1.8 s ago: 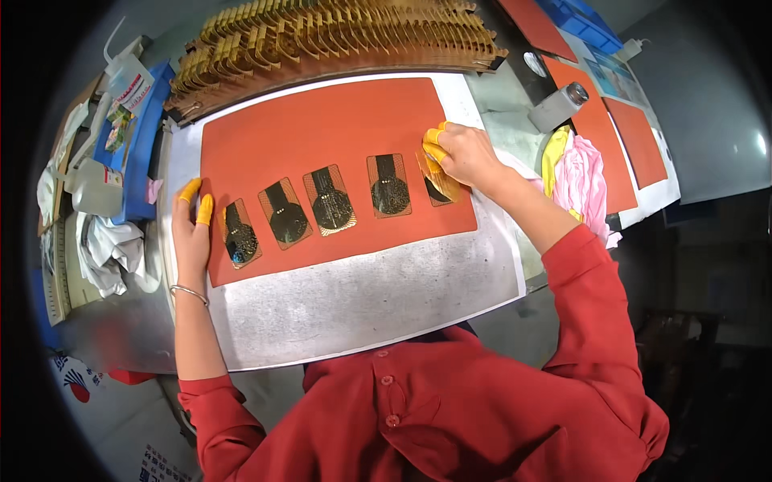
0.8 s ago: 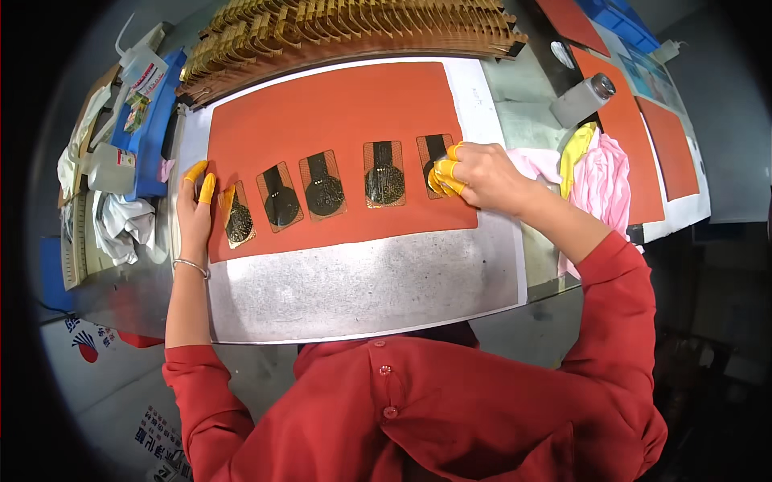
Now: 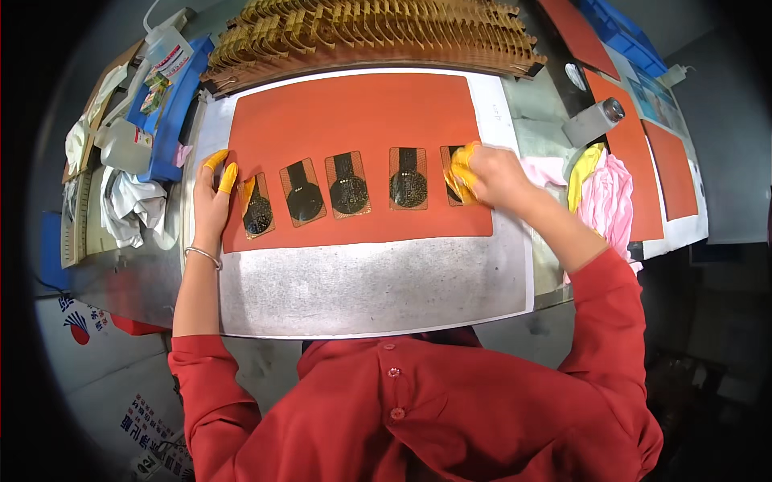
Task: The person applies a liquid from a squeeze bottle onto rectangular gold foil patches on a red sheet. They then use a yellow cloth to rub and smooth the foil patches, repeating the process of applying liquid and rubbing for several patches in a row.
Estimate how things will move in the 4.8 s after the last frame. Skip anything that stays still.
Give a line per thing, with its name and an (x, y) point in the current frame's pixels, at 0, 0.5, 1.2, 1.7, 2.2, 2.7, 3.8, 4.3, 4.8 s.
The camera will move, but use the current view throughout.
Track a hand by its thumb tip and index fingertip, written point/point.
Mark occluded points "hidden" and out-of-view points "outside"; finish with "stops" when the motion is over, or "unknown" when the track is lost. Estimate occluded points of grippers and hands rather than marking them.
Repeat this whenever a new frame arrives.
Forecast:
small pink cloth: (545, 171) (523, 191) (506, 201) (453, 153) (419, 163) (391, 144) (411, 252) (555, 219) (540, 220)
right hand: (459, 175)/(462, 170) (422, 172)/(428, 165) (416, 210)/(414, 203) (357, 176)/(361, 170) (334, 201)/(330, 194) (303, 184)/(306, 175) (410, 275)/(408, 263) (558, 164)/(551, 158) (534, 162)/(532, 158)

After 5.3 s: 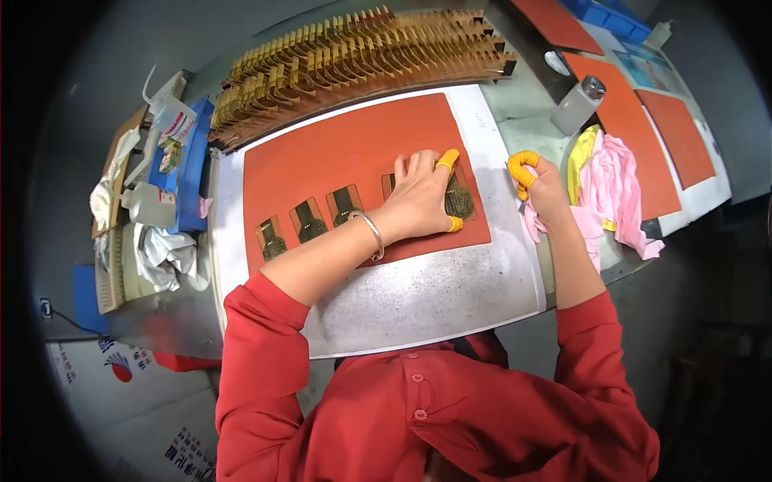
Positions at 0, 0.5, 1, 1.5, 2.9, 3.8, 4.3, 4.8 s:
gold foil patch with black circuit: (309, 222) (309, 222) (309, 222) (309, 222) (319, 231) (320, 238) (299, 234) (299, 234)
gold foil patch with black circuit: (391, 187) (391, 187) (399, 199) (407, 210) (387, 201) stops
gold foil patch with black circuit: (458, 195) (458, 197) (450, 191) (442, 195) stops
small pink cloth: (557, 224) (540, 221) (540, 219) (540, 223) (553, 212) (558, 206) (554, 209) (552, 212)
tool with rounded gray handle: (521, 187) (522, 188) (524, 184) (528, 184) (547, 168) (551, 167) (545, 168) (540, 167)
left hand: (455, 223)/(451, 155) (454, 221)/(463, 168) (452, 228)/(442, 163) (404, 233)/(416, 182) (336, 258)/(320, 189) (323, 252)/(310, 215) (289, 268)/(273, 210) (284, 267)/(264, 215)
right hand: (510, 167)/(507, 167) (510, 166)/(509, 166) (515, 165)/(514, 166) (519, 161)/(516, 161) (557, 155)/(548, 157) (558, 154)/(550, 153) (558, 154)/(548, 149) (545, 151)/(537, 148)

